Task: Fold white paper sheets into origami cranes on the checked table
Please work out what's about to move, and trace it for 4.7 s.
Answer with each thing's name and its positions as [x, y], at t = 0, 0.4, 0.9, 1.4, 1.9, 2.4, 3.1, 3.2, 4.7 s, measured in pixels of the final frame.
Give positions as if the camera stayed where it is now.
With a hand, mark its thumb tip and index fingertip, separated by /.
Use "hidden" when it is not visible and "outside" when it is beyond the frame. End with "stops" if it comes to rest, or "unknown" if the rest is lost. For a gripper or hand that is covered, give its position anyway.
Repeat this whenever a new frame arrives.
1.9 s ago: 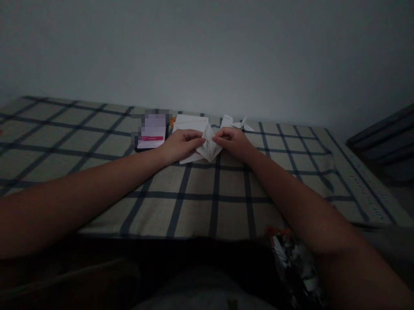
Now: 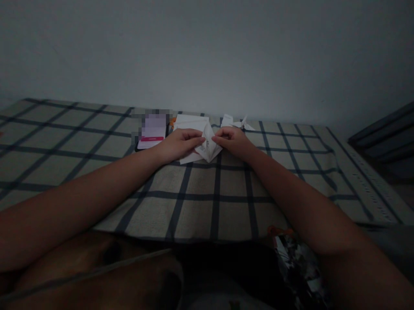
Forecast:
partly folded white origami paper: [209, 146] [208, 145] [209, 144] [207, 144] [208, 145] [202, 151] [198, 156] [198, 155] [195, 159]
left hand: [207, 141]/[205, 146] [208, 142]/[205, 145] [208, 141]/[206, 145] [206, 139]/[207, 143] [205, 136]/[207, 142] [196, 148]/[200, 146] [192, 149]/[197, 150] [192, 150]/[197, 150] [191, 155]/[192, 152]
right hand: [212, 139]/[217, 142] [212, 140]/[216, 143] [212, 138]/[217, 142] [212, 138]/[216, 142] [214, 138]/[216, 141] [206, 144]/[209, 147] [201, 149]/[205, 151] [200, 150]/[205, 152] [196, 152]/[203, 155]

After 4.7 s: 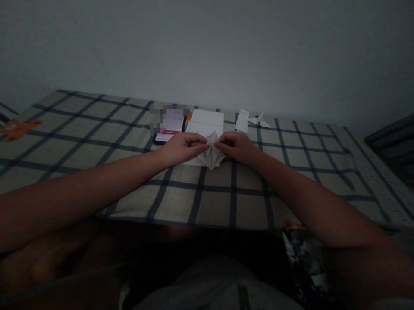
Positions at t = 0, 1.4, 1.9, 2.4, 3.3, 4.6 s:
partly folded white origami paper: [212, 152] [224, 145] [226, 146] [227, 144] [223, 141] [229, 137]
left hand: [209, 148]/[209, 145] [223, 145]/[216, 149] [224, 145]/[217, 148] [225, 143]/[218, 146] [222, 138]/[217, 141] [228, 135]/[222, 137]
right hand: [215, 146]/[219, 149] [223, 138]/[224, 141] [223, 138]/[225, 141] [225, 136]/[225, 139] [225, 136]/[225, 137] [231, 131]/[233, 135]

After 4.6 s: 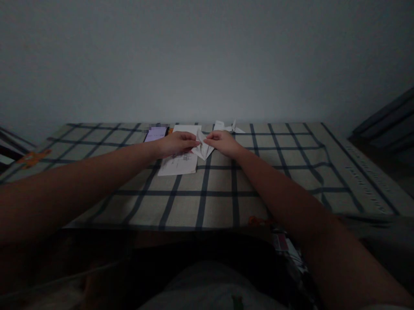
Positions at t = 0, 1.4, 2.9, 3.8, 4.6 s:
left hand: [200, 144]/[197, 147] [201, 144]/[199, 144] [201, 142]/[200, 141] stops

